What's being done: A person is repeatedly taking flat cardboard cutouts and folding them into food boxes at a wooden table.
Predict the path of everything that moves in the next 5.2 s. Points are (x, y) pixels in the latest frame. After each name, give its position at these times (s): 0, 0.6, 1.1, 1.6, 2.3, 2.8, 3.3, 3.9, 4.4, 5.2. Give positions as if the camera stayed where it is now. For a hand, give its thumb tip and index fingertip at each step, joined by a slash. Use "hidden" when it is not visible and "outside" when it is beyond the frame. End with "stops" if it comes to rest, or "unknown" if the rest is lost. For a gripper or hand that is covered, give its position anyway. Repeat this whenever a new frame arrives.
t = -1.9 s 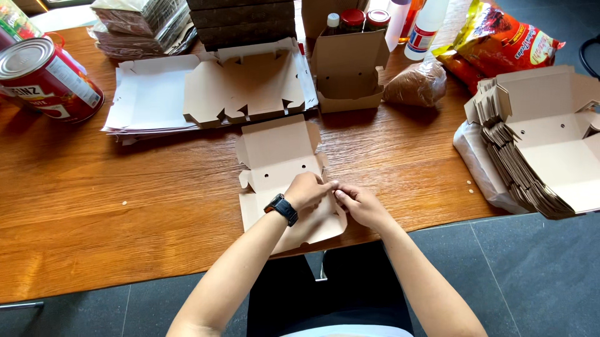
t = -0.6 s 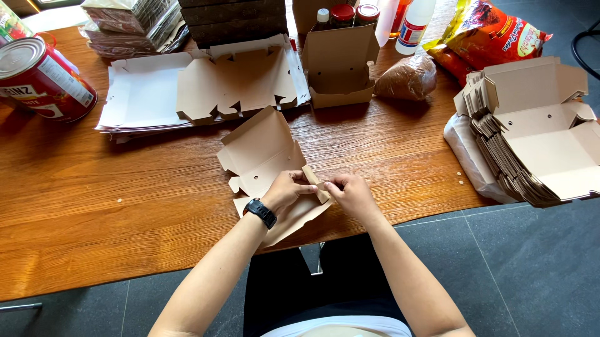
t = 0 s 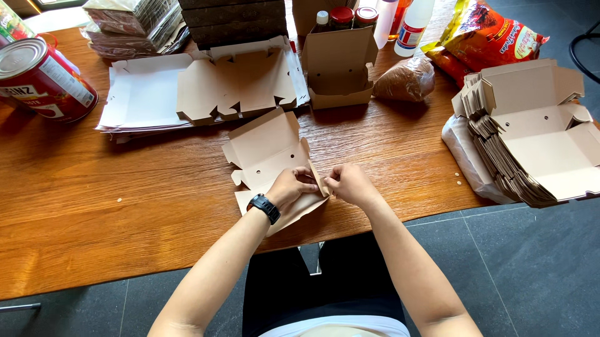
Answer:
brown cardboard food box: (275, 170) (272, 168) (276, 174) (272, 170) (266, 171) (261, 183) (269, 221) (277, 222) (277, 225) (280, 227)
left hand: (319, 191)/(319, 177) (316, 184)/(319, 178) (279, 215)/(289, 211) (287, 212)/(292, 213) (292, 200)/(296, 197) (298, 199)/(297, 196) (313, 204)/(311, 202) (314, 200)/(315, 198) (314, 195)/(319, 184) (320, 190)/(323, 185)
right hand: (326, 183)/(329, 187) (320, 179)/(327, 180) (327, 156)/(331, 157) (313, 220)/(310, 221) (333, 203)/(325, 203) (335, 194)/(337, 190) (325, 193)/(336, 186) (323, 186)/(332, 180) (319, 187)/(326, 184) (326, 185)/(326, 197)

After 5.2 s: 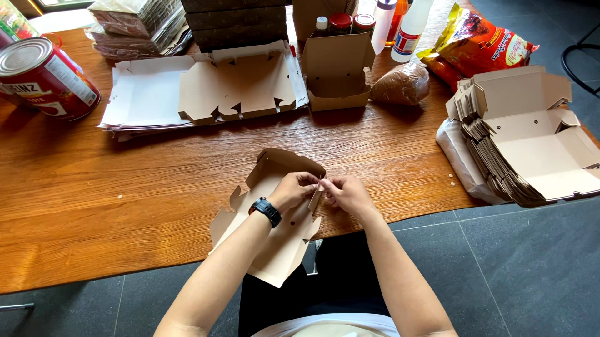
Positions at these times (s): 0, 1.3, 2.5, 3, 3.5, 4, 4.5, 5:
brown cardboard food box: (279, 223) (300, 231) (299, 214) (300, 215) (298, 214) (298, 212) (296, 212) (302, 206)
left hand: (318, 187)/(322, 182) (317, 181)/(319, 186) (319, 193)/(319, 190) (321, 193)/(321, 191) (322, 193)/(321, 191) (319, 189)/(319, 183) (318, 187)/(312, 186) (277, 208)/(292, 213)
right hand: (324, 181)/(324, 194) (319, 176)/(326, 184) (322, 185)/(325, 187) (323, 184)/(326, 187) (322, 185)/(327, 187) (326, 183)/(332, 189) (320, 184)/(322, 187) (322, 179)/(322, 180)

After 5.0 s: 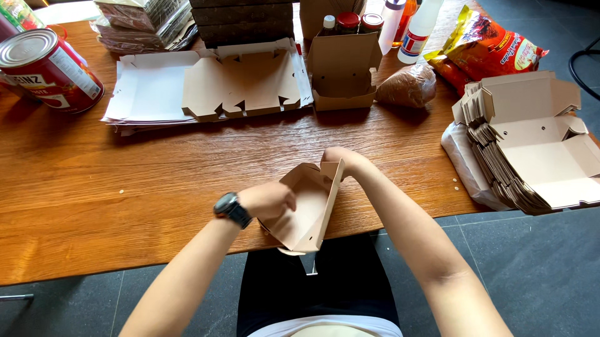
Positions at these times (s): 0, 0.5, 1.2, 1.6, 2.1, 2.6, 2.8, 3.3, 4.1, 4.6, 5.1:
brown cardboard food box: (306, 206) (300, 191) (302, 150) (291, 157) (280, 171) (279, 175) (277, 173) (278, 174) (275, 169) (282, 177) (297, 164)
left hand: (280, 208)/(295, 214) (276, 226)/(280, 230) (319, 189)/(317, 184) (319, 181)/(318, 180) (317, 185)/(316, 182) (316, 184)/(314, 179) (317, 185)/(316, 180) (321, 185)/(318, 177) (306, 177)/(307, 173) (245, 167)/(211, 147) (262, 144)/(261, 145)
right hand: (326, 180)/(326, 181) (326, 152)/(322, 154) (330, 179)/(332, 185) (326, 179)/(325, 184) (320, 176)/(320, 181) (312, 177)/(317, 181) (319, 175)/(320, 182) (317, 177)/(320, 186) (310, 175)/(321, 181) (315, 178)/(324, 179) (332, 148)/(333, 142)

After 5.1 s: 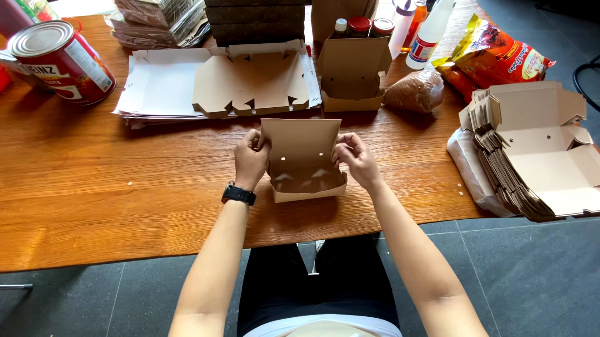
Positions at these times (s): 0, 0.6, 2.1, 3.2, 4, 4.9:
brown cardboard food box: (303, 162) (314, 161) (312, 186) (310, 179) (314, 166) (355, 74)
left hand: (269, 141)/(269, 142) (286, 136)/(282, 127) (274, 147)/(283, 141) (290, 146)/(293, 148) (297, 130)/(300, 124) (337, 79)/(329, 75)
right hand: (339, 147)/(339, 141) (338, 142)/(340, 143) (349, 144)/(343, 139) (340, 143)/(334, 144) (331, 206)/(328, 194) (369, 90)/(367, 90)

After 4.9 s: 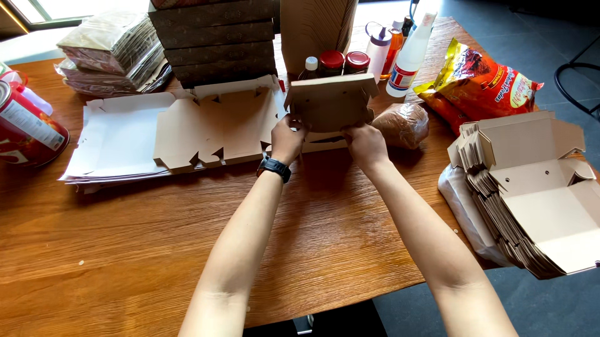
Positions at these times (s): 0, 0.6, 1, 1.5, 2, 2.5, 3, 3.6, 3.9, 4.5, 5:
brown cardboard food box: (330, 110) (328, 101) (329, 97) (325, 99) (330, 98) stops
brown cardboard food box: (542, 187) (542, 187) (542, 187) (542, 187) (542, 187) (542, 187) (539, 190) (534, 186) (537, 186) (573, 170) (506, 139)
left hand: (308, 124)/(300, 118) (310, 132)/(302, 117) (305, 136)/(296, 110) (311, 141)/(289, 116) (314, 139)/(292, 118) (432, 186)/(438, 181) (522, 221)/(511, 213) (520, 212)/(526, 204) (536, 212)/(541, 202) (538, 207)/(524, 200) (446, 165)/(447, 160)
right hand: (344, 133)/(343, 132) (351, 130)/(349, 123) (357, 119)/(355, 123) (356, 122)/(353, 120) (355, 124)/(353, 114) (488, 149)/(485, 139) outside outside (598, 207)/(599, 213) outside (599, 193)/outside

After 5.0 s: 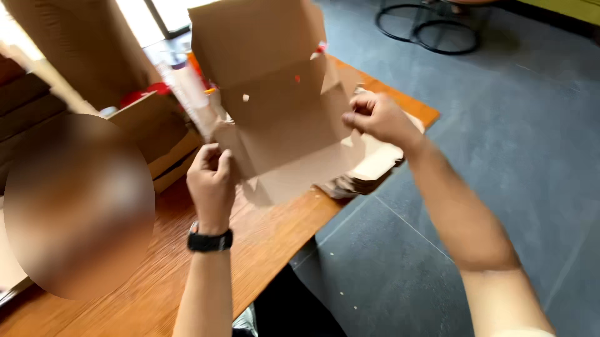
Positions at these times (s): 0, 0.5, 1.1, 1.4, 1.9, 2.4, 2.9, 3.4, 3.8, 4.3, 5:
brown cardboard food box: (277, 108) (151, 251) (168, 284) (156, 289) (152, 284) (143, 284) (147, 280) (143, 281) (143, 281) (145, 276) (165, 278)
left hand: (226, 155)/(226, 150) (65, 331)/(68, 323) outside (183, 276)/(167, 290) (181, 288)/(183, 291) (170, 305)/(175, 302) (173, 276)/(177, 278) (172, 287)/(176, 286) (171, 286)/(175, 285) (176, 281)/(181, 278) outside/(131, 335)
right hand: (343, 118)/(345, 119) (196, 255)/(191, 250) (192, 279)/(201, 271) (197, 318)/(213, 308) (204, 293)/(208, 291) (175, 292)/(176, 295) (179, 286)/(182, 287) (175, 286)/(178, 288) (167, 290)/(173, 292) (176, 284)/(187, 285) (187, 260)/(196, 253)

